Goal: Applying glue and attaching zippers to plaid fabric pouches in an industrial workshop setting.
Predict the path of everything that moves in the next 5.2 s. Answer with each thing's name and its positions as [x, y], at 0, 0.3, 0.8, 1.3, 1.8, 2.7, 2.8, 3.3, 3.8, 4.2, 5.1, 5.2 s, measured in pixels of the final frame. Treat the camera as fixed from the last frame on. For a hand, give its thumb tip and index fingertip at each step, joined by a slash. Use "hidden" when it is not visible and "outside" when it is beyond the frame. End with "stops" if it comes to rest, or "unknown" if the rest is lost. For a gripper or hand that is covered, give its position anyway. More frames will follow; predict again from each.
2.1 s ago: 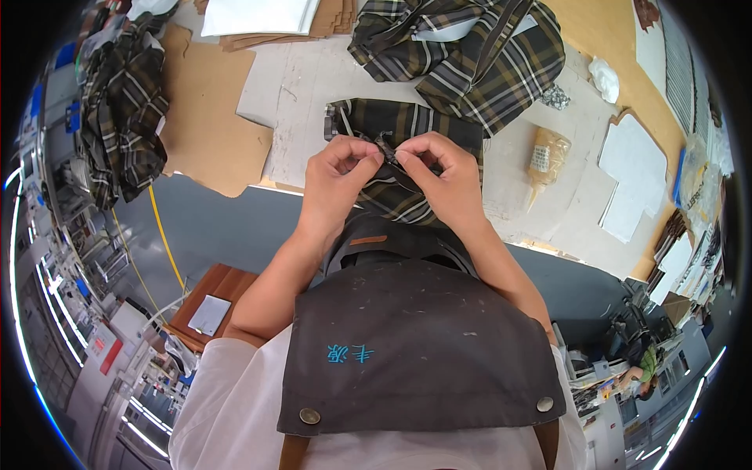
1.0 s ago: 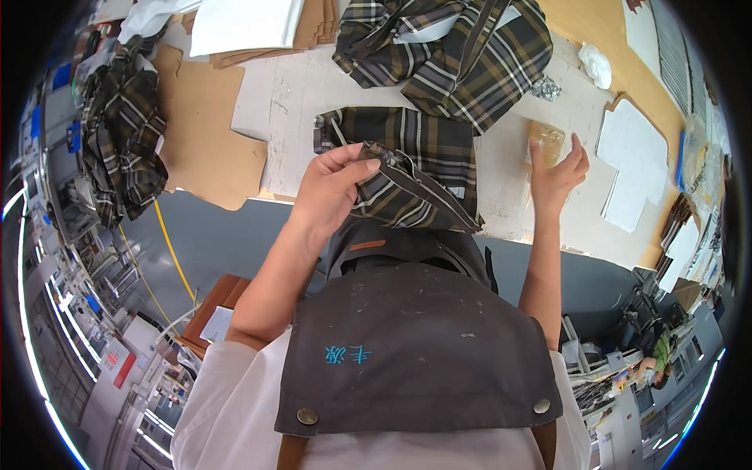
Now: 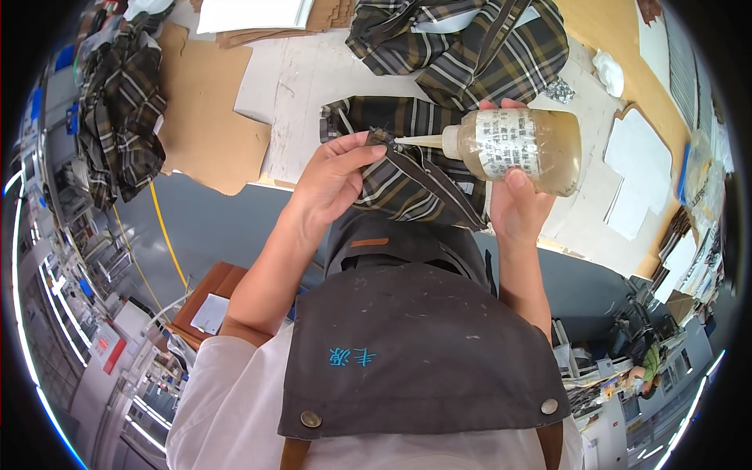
glue squeeze bottle with white label: [511, 146] [494, 152] [501, 148] [500, 147] [501, 146] [502, 142] [504, 140] [501, 140] [495, 141] [492, 146] [484, 148] [485, 148]
right hand: [508, 166]/[537, 105] [486, 181]/[546, 106] [501, 166]/[526, 107] [493, 167]/[533, 106] unknown

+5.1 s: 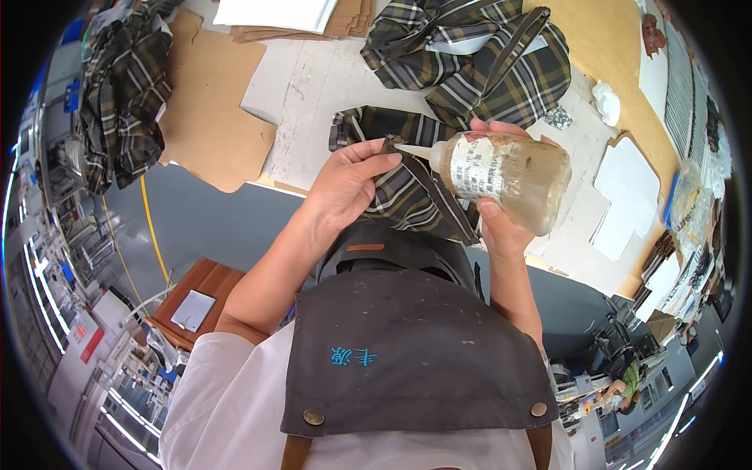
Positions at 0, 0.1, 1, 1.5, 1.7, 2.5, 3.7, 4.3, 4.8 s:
glue squeeze bottle with white label: [502, 173] [502, 173] [621, 213] [539, 142] [530, 141] [497, 161] [652, 188] [546, 179] [555, 190]
plaid fabric pouch with zipper: [411, 176] [412, 176] [423, 173] [421, 178] [417, 175] [413, 179] [419, 173] [424, 173] [401, 160]
left hand: [393, 157]/[394, 144] [393, 156]/[394, 144] [383, 153]/[386, 140] [386, 153]/[384, 139] [384, 154]/[385, 139] [388, 153]/[387, 140] [383, 151]/[383, 142] [381, 157]/[387, 139] [362, 143]/[370, 119]
right hand: [477, 199]/[549, 135] [480, 198]/[552, 135] [641, 229]/[621, 183] [570, 180]/[548, 84] [542, 171]/[543, 91] [466, 194]/[534, 106] [666, 212]/[648, 149] [535, 178]/[567, 167] [406, 152]/[391, 149]

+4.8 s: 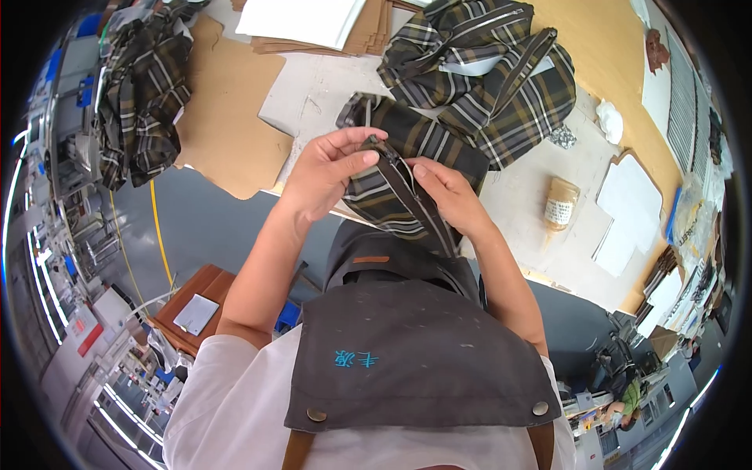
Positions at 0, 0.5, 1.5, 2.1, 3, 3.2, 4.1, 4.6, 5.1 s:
plaid fabric pouch with zipper: [411, 176] [384, 157] [388, 153] [381, 152] [584, 132] [545, 108] [553, 126] [565, 116] [562, 119]
left hand: [375, 158]/[384, 136] [344, 103]/[350, 87] [364, 178]/[354, 163] [330, 174]/[337, 157] [556, 109]/[554, 109] [510, 60]/[506, 43] [519, 131]/[516, 116] [530, 92]/[538, 72] [580, 62]/[579, 51]
right hand: [416, 168]/[402, 165] [402, 145]/[395, 145] [411, 128]/[411, 128] [446, 160]/[448, 152] [605, 136]/[629, 127] [573, 106]/[599, 104] [560, 113]/[573, 110] [568, 106]/[583, 102] [597, 86]/[589, 83]

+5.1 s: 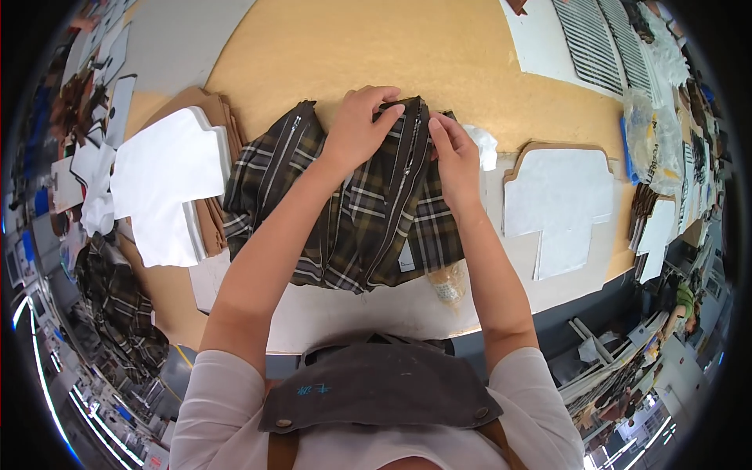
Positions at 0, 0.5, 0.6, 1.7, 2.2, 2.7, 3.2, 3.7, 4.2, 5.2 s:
plaid fabric pouch with zipper: [405, 197] [406, 194] [406, 195] [400, 201] [403, 218] [404, 220] [403, 220] [405, 217] [407, 205] [378, 239]
left hand: [398, 110]/[394, 92] [407, 111]/[399, 103] [406, 112]/[399, 104] [370, 302]/[373, 289] [380, 278]/[385, 277] [385, 280]/[388, 279] [393, 283]/[393, 285] [395, 285]/[395, 284] [385, 275]/[386, 277] [102, 310]/[93, 310]
right hand: [433, 122]/[427, 119] [429, 119]/[426, 121] [429, 120]/[426, 122] [394, 263]/[410, 269] [423, 261]/[426, 272] [409, 276]/[410, 290] [406, 289]/[415, 284] [413, 283]/[416, 281] [434, 265]/[435, 257] [307, 287]/[306, 286]

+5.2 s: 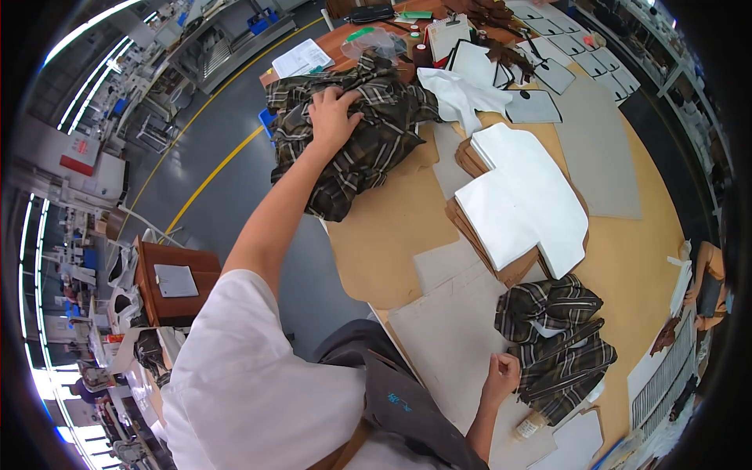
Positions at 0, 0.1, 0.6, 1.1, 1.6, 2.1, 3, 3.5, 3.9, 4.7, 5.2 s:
plaid fabric pouch with zipper: [358, 147] [354, 144] [431, 212] [450, 376] [474, 401] stops
left hand: [354, 107]/[351, 90] [340, 82]/[338, 76] [393, 306]/[396, 302] [445, 360]/[460, 346] [473, 387]/[473, 382] [496, 384]/[497, 380] [500, 377]/[504, 375] [504, 373]/[501, 376] [504, 381]/[503, 381] [505, 384]/[503, 386] [471, 397]/[471, 391]
right hand: [495, 358]/[497, 357] [492, 343]/[494, 343] [511, 289]/[485, 267] [464, 374]/[472, 348] [495, 408]/[510, 398] [500, 400]/[499, 399] [501, 391]/[509, 384] [504, 389]/[509, 383] [504, 389]/[505, 386] [505, 395]/[507, 389] [517, 410]/[513, 411]

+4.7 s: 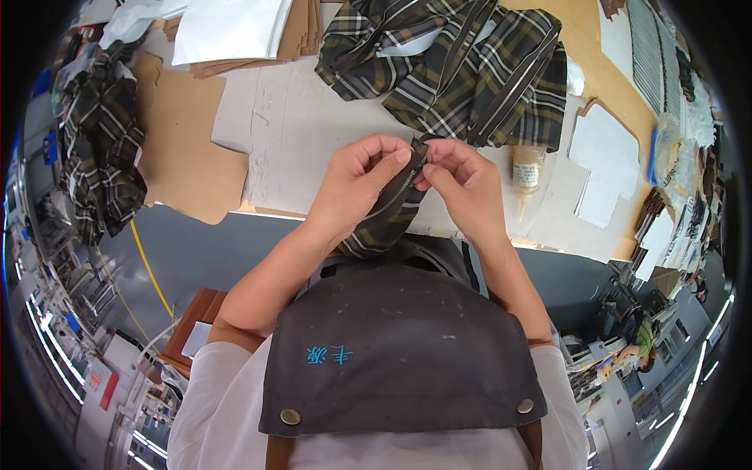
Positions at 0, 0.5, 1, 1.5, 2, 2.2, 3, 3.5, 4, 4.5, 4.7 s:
plaid fabric pouch with zipper: [391, 206] [400, 204] [384, 196] [367, 185] [370, 182] [373, 180] [383, 178] [384, 179] [375, 172] stops
left hand: [404, 153]/[411, 156] [390, 202]/[389, 193] [321, 195]/[325, 177] [338, 156]/[331, 131] [351, 160]/[355, 157] [355, 158]/[360, 155] [372, 165]/[362, 157] [378, 167]/[378, 163] [368, 151]/[369, 154] [348, 138]/[346, 131] [369, 164]/[364, 155]
right hand: [427, 165]/[423, 155] [467, 170]/[467, 174] [499, 242]/[501, 237] [373, 177]/[374, 157] [381, 170]/[384, 164] [386, 165]/[387, 164] [401, 180]/[402, 175] [402, 187]/[414, 177] [396, 184]/[408, 180] [390, 168]/[397, 164] [392, 168]/[398, 163]

